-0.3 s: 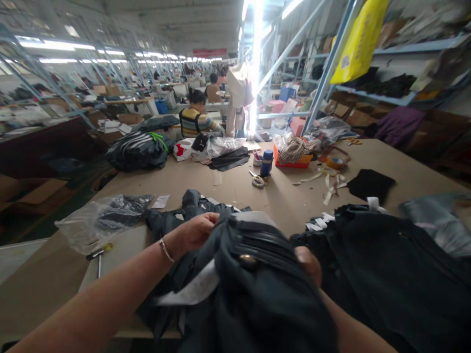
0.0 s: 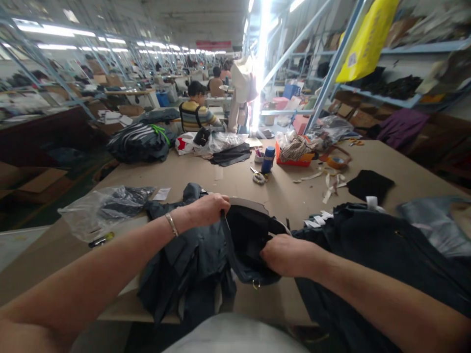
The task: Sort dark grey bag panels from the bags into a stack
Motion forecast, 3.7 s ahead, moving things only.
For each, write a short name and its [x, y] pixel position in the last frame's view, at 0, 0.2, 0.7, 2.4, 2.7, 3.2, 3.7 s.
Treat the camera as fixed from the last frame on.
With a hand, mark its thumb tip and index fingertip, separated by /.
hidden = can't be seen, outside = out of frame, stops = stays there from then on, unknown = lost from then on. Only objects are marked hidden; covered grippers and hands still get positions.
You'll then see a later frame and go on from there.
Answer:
dark grey zippered bag panel: [250, 245] [247, 258] [241, 249] [372, 251] stops
left hand: [219, 213]/[223, 217] [238, 213]/[236, 216] [257, 215]/[261, 215] [220, 251]/[221, 245] [217, 251]/[222, 243] [234, 223]/[235, 225] [248, 216]/[246, 220]
right hand: [269, 257]/[270, 264] [261, 229]/[256, 227] [284, 232]/[280, 221] [283, 213]/[279, 209] [236, 212]/[236, 210] [249, 226]/[249, 215] [248, 235]/[241, 225]

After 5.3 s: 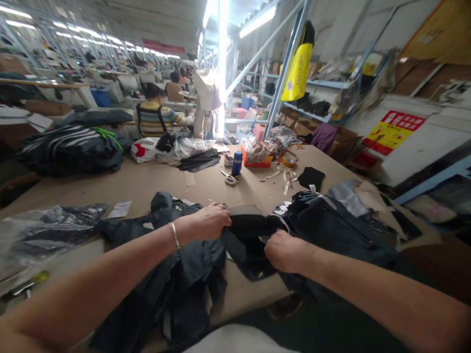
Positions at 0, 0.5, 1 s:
dark grey zippered bag panel: [254, 243] [382, 287] [370, 244]
right hand: [255, 233]/[274, 244] [409, 241]/[375, 226] [374, 209]/[370, 204]

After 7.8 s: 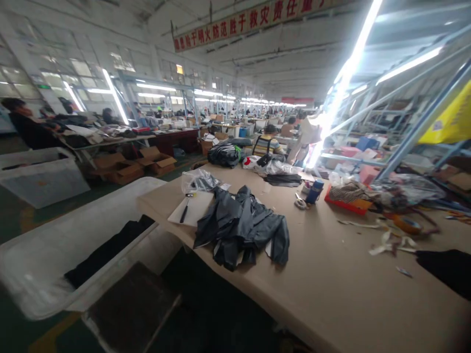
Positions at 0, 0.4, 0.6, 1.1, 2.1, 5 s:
dark grey zippered bag panel: [274, 235] [274, 235] [273, 235] [275, 234] [281, 220] [318, 261]

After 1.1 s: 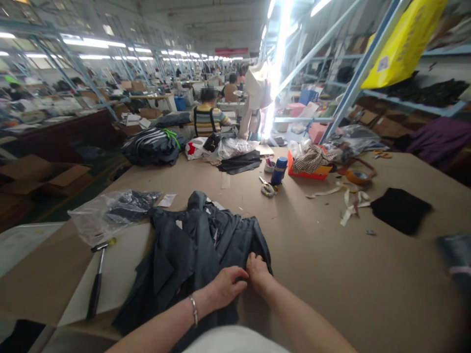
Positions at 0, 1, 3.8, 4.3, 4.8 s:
dark grey zippered bag panel: [252, 247] [255, 241] [315, 293] stops
dark grey zippered bag panel: hidden hidden hidden [213, 239] [213, 250]
dark grey zippered bag panel: hidden hidden [238, 239] [247, 275] [247, 275]
left hand: [243, 285]/[249, 280] [262, 248]/[264, 243] [234, 274]/[230, 253] [213, 260]/[213, 248] [222, 276]/[228, 268]
right hand: [255, 268]/[250, 259] [286, 235]/[282, 226] unknown

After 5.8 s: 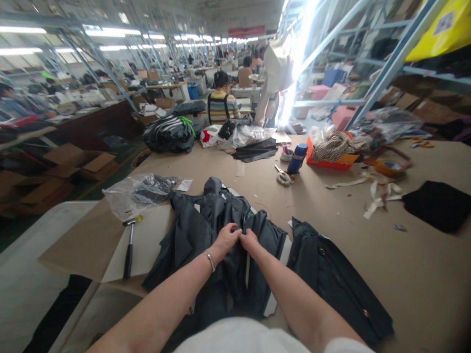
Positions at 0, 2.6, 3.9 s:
dark grey zippered bag panel: [235, 240] [332, 259] [366, 289]
dark grey zippered bag panel: [269, 255] [269, 255] [261, 244]
left hand: [241, 232]/[240, 229] [276, 214]/[273, 211] [269, 261]/[261, 259]
right hand: [239, 231]/[242, 230] [348, 228]/[338, 212] [271, 244]/[266, 243]

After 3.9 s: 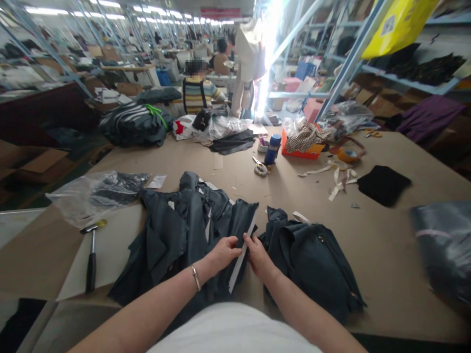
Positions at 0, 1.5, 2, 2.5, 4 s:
dark grey zippered bag panel: [235, 235] [230, 276] [212, 245] [292, 226] [311, 256]
left hand: [243, 251]/[236, 250] [192, 216]/[191, 214] [212, 199]/[212, 200] unknown

